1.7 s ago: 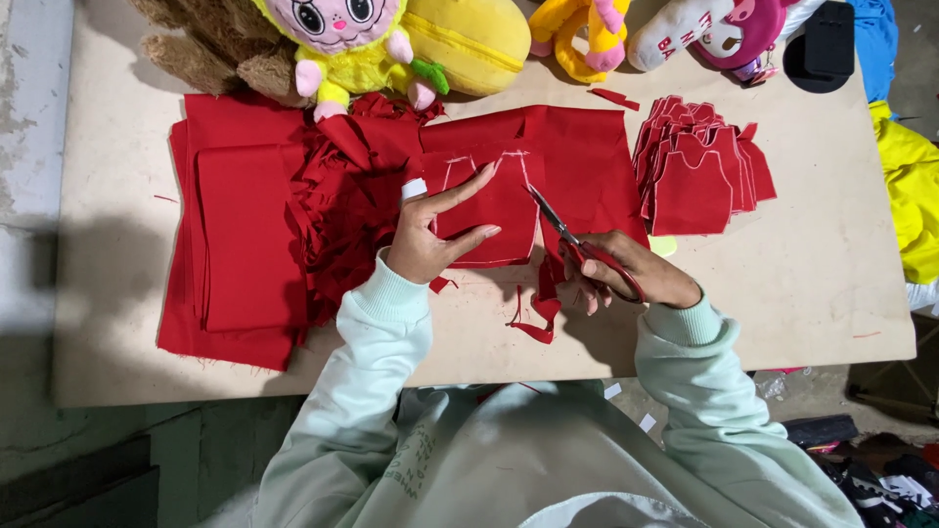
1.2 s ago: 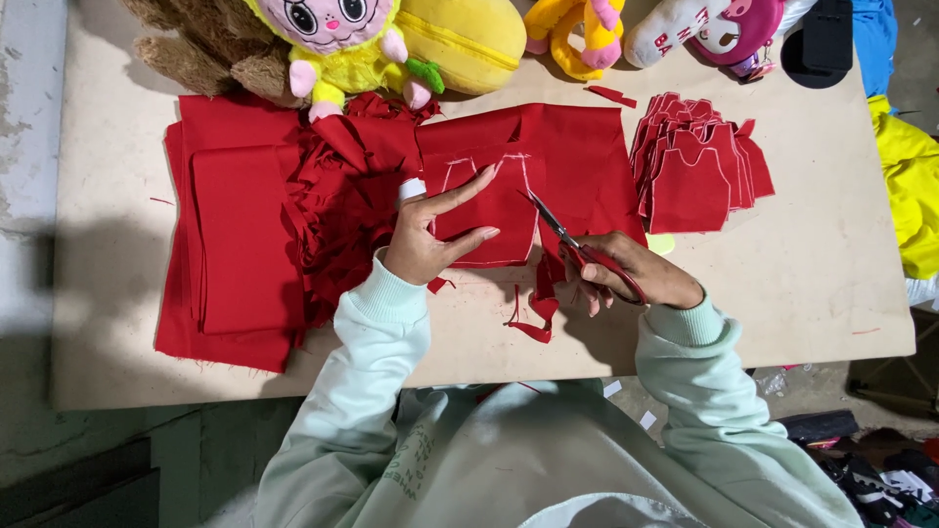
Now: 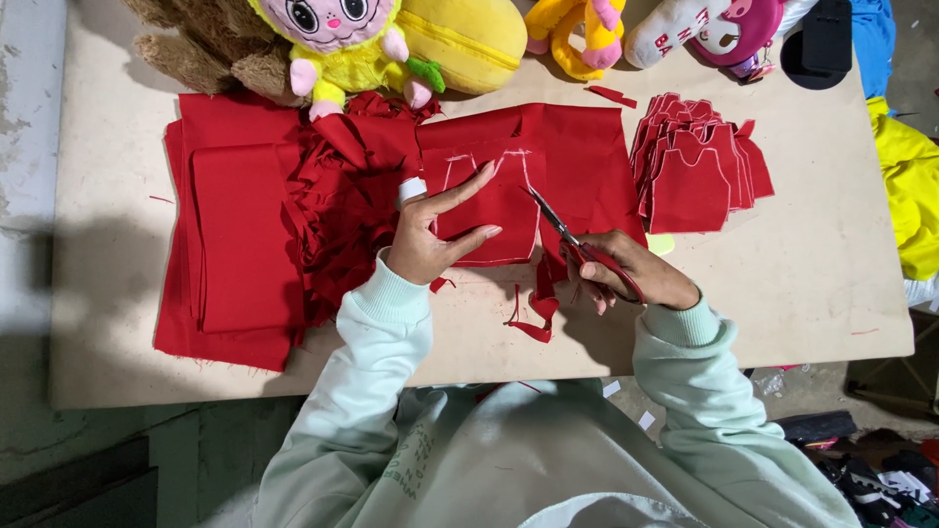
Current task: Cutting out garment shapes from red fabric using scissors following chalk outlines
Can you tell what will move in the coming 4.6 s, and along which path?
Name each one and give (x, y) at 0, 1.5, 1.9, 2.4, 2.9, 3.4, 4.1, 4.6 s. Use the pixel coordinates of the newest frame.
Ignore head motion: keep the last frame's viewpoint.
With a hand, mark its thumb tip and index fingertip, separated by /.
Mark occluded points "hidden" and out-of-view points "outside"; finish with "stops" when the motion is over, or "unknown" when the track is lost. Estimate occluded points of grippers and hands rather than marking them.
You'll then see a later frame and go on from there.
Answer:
left hand: (495, 227)/(497, 170) (505, 229)/(494, 169) (504, 224)/(489, 166) (506, 228)/(494, 170) (508, 226)/(493, 168) (508, 230)/(499, 173) (508, 227)/(493, 168) (517, 235)/(504, 178)
right hand: (574, 269)/(587, 286) (573, 259)/(570, 289) (568, 253)/(566, 288) (567, 253)/(563, 289) (568, 251)/(566, 284) (573, 253)/(561, 283) (564, 248)/(560, 283) (573, 244)/(561, 293)

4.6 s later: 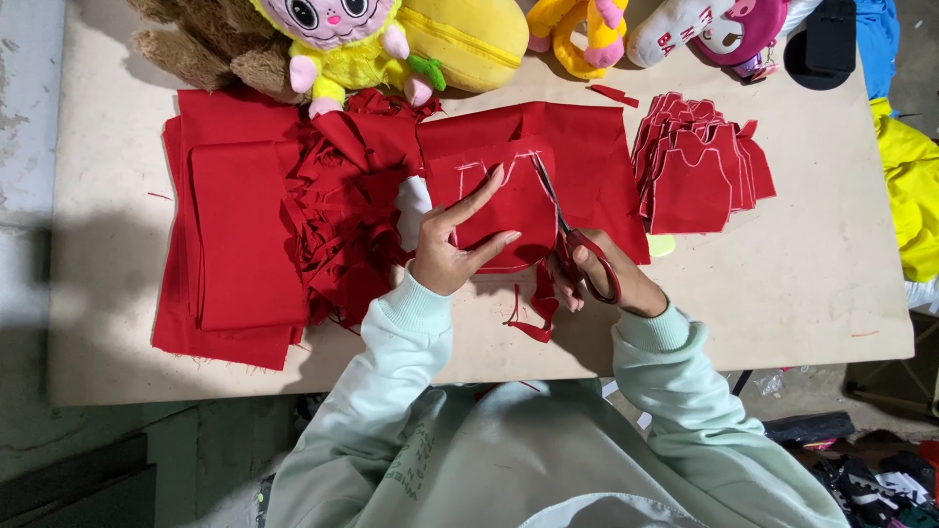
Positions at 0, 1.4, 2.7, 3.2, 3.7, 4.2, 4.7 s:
red-handled scissors: (566, 233) (567, 229) (598, 238) (600, 240) (598, 238) (574, 227) (539, 229)
chalk-outlined red fabric piece: (506, 210) (511, 214) (496, 232) (495, 233) (493, 232) (489, 198) (483, 167)
left hand: (518, 235)/(505, 177) (524, 237)/(512, 177) (495, 259)/(513, 216) (494, 261)/(511, 220) (491, 260)/(509, 217) (448, 198)/(441, 156) (461, 218)/(445, 183)
right hand: (575, 243)/(562, 292) (568, 237)/(563, 287) (603, 264)/(617, 274) (607, 262)/(622, 274) (602, 266)/(632, 273) (571, 233)/(575, 267) (534, 238)/(536, 271)

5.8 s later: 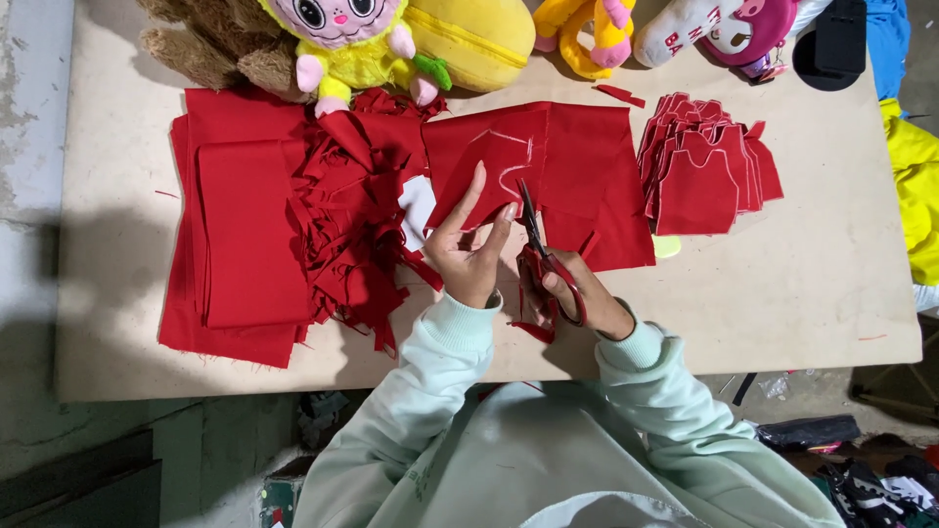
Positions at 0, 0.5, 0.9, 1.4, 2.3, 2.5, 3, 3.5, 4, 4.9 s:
red-handled scissors: (540, 252) (543, 252) (554, 252) (560, 251) (560, 250) (560, 250) (558, 246) (555, 245) (557, 243) (573, 234)
chalk-outlined red fabric piece: (481, 180) (482, 179) (492, 177) (501, 175) (505, 177) (504, 177) (514, 181) (508, 180) (498, 172) (490, 169)
left hand: (518, 211)/(483, 174) (511, 210)/(479, 172) (514, 216)/(491, 175) (516, 216)/(494, 169) (523, 222)/(505, 173) (524, 219)/(506, 170) (531, 225)/(516, 174) (530, 222)/(515, 170) (512, 211)/(490, 163) (478, 206)/(444, 164)
right hand: (534, 283)/(531, 305) (540, 277)/(536, 303) (555, 283)/(563, 297) (559, 284)/(579, 296) (559, 282)/(573, 295) (560, 282)/(569, 296) (564, 277)/(564, 293) (565, 277)/(557, 295) (562, 270)/(556, 286) (579, 254)/(561, 280)

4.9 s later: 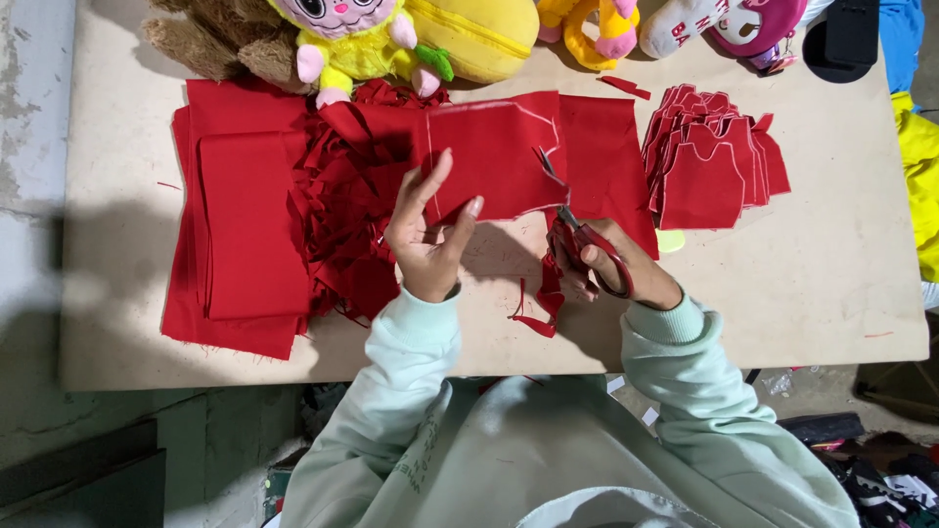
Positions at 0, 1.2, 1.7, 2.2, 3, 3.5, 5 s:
red-handled scissors: (574, 227) (572, 232) (583, 239) (579, 246) (572, 242) (569, 241) (572, 218)
chalk-outlined red fabric piece: (490, 161) (512, 188) (532, 192) (532, 214) (528, 220) (525, 219) (531, 206)
left hand: (478, 199)/(443, 156) (506, 237)/(481, 173) (510, 239)/(490, 188) (511, 235)/(508, 176) (520, 242)/(511, 168) (525, 240)/(508, 169) (530, 249)/(505, 170)
right hand: (579, 248)/(562, 274) (590, 242)/(566, 281) (584, 240)/(573, 292) (576, 256)/(572, 302) (571, 252)/(566, 297) (568, 249)/(563, 301) (549, 233)/(554, 277)

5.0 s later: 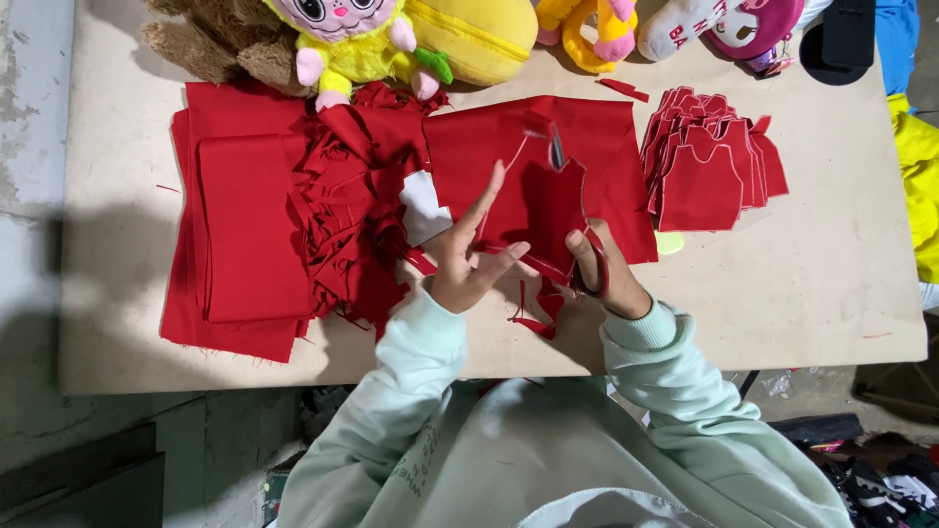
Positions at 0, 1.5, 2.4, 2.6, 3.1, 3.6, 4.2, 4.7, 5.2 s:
red-handled scissors: (572, 220) (578, 238) (566, 238) (567, 229) (569, 225) (569, 222) (574, 218) (572, 216) (556, 208)
chalk-outlined red fabric piece: (531, 208) (494, 212) (484, 211) (480, 209) (480, 208) (481, 205) (484, 201) (485, 196) (498, 170)
left hand: (530, 251)/(505, 172) (486, 224)/(477, 179) (478, 230)/(469, 184) (472, 228)/(463, 182) (472, 224)/(466, 179) (475, 223)/(466, 177) (482, 217)/(469, 171) (474, 209)/(461, 160) (469, 201)/(452, 175)
right hand: (549, 235)/(554, 279) (610, 247)/(537, 279) (586, 250)/(544, 285) (587, 248)/(555, 282) (589, 244)/(557, 280) (586, 239)/(569, 279) (587, 235)/(565, 272) (580, 227)/(570, 275) (557, 210)/(549, 266)

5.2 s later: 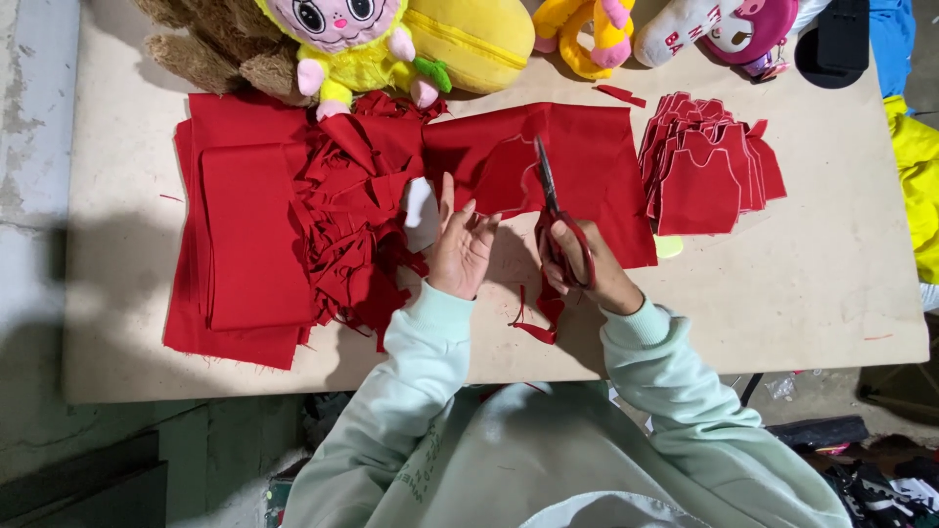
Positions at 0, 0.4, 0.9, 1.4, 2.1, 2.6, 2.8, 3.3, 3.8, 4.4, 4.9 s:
red-handled scissors: (553, 213) (543, 236) (539, 245) (537, 258) (546, 246) stops
chalk-outlined red fabric piece: (496, 176) (479, 170) (465, 170) (460, 172) (461, 186) (459, 180) (458, 179) (455, 176) (457, 179) (465, 171) (465, 168)
left hand: (468, 206)/(451, 181) (471, 192)/(454, 160) (476, 184)/(453, 154) (474, 189)/(445, 158) (485, 194)/(461, 170) (482, 191)/(458, 164) (481, 191)/(457, 163) (479, 189)/(455, 163) (482, 193)/(458, 165) (492, 194)/(466, 161) (487, 192)/(460, 156)
right hand: (554, 215)/(547, 271) (541, 251)/(539, 286) (542, 267)/(529, 298) (559, 276)/(545, 319) (557, 262)/(538, 294) (551, 265)/(548, 294) (551, 268)/(551, 290) (551, 269)/(547, 288) (552, 268)/(547, 291) (553, 264)/(548, 289) (547, 262)/(548, 290)

